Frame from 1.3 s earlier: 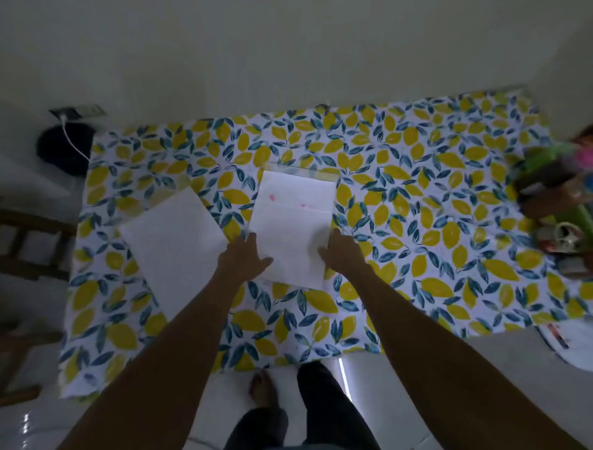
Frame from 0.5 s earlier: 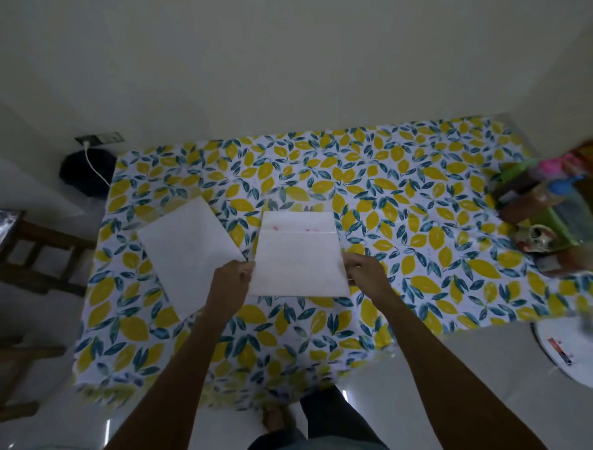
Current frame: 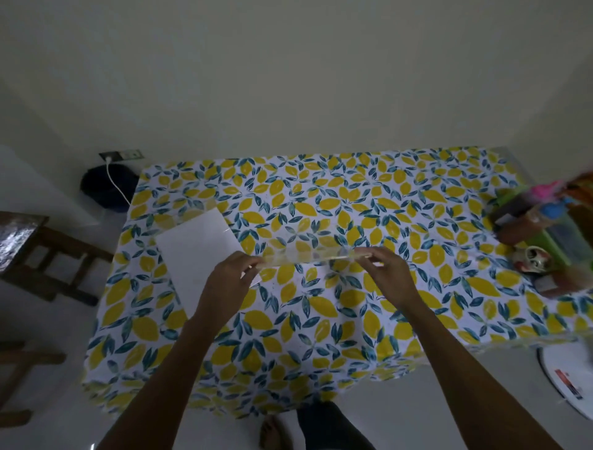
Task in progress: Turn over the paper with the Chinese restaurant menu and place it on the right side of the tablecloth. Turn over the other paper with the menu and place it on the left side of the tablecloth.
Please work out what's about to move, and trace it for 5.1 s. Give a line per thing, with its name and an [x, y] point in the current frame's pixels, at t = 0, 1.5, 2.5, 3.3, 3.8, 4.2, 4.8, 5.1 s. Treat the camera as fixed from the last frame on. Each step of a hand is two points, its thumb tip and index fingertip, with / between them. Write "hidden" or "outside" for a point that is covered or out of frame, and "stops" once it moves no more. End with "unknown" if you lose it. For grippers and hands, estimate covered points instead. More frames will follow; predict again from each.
Chinese food menu in clear stand: [306, 258] [297, 203] stops
Thai food menu in clear stand: [200, 257] [200, 257] [206, 264] [188, 229] [187, 217] [188, 215] [196, 212] [197, 214]
left hand: [258, 264]/[263, 260] [209, 270]/[197, 266] [158, 301]/[162, 291] [129, 240]/[134, 239] [135, 214]/[141, 211] [134, 206]/[137, 215] [146, 205]/[150, 205] [149, 212]/[152, 215]
right hand: [360, 261]/[355, 253] [279, 260]/[282, 262] [254, 271]/[242, 274] [237, 217]/[238, 222] [234, 190]/[236, 194] [233, 190]/[237, 192] [239, 207]/[242, 211] [240, 208]/[242, 216]

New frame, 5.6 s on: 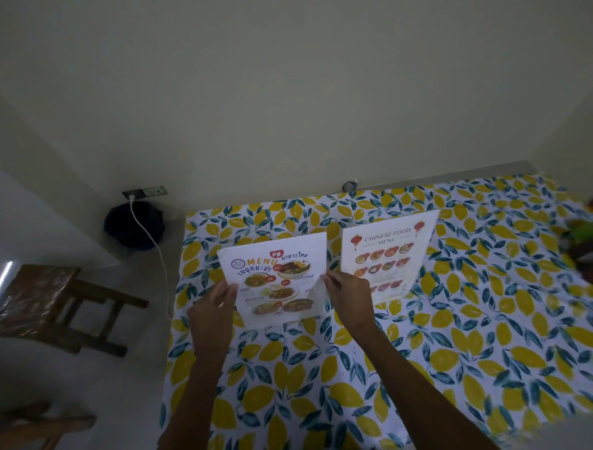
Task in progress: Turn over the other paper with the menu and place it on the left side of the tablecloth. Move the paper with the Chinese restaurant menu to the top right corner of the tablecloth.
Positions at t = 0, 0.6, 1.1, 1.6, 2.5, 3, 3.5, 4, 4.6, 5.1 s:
Chinese food menu in clear stand: [385, 262] [385, 262] [387, 261] [421, 254] [586, 151] [573, 147] [564, 147] [572, 145] [571, 152] [571, 152]
left hand: [234, 287]/[226, 282] [312, 310]/[307, 311] [365, 278]/[338, 272] [385, 268]/[382, 273] [555, 162]/[543, 161] [548, 157]/[537, 156] [542, 157]/[535, 156] [561, 160]/[536, 151] [557, 187]/[529, 171] [451, 258]/[415, 240]
right hand: [326, 276]/[327, 279] [387, 292]/[389, 294] [417, 274]/[419, 256] [454, 260]/[460, 264] outside outside [590, 156]/[589, 157] outside [588, 183]/[587, 168] [466, 244]/[458, 221]

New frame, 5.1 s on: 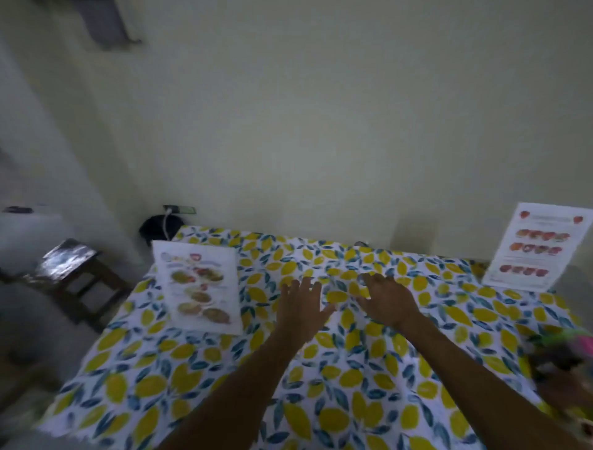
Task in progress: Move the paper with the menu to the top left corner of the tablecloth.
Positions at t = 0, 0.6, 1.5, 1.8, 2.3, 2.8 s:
Thai food menu in clear stand: [201, 288] [201, 288] [188, 214] [188, 205] [191, 207] [192, 209]
left hand: [333, 302]/[315, 281] [202, 312]/[184, 307] [168, 226]/[162, 219] [171, 218]/[170, 210] [172, 219]/[172, 219] [173, 220]/[170, 223]
right hand: [356, 295]/[362, 274] [240, 312]/[251, 291] [213, 235]/[221, 233] [212, 223]/[223, 219] [214, 229]/[222, 231] [215, 230]/[225, 231]

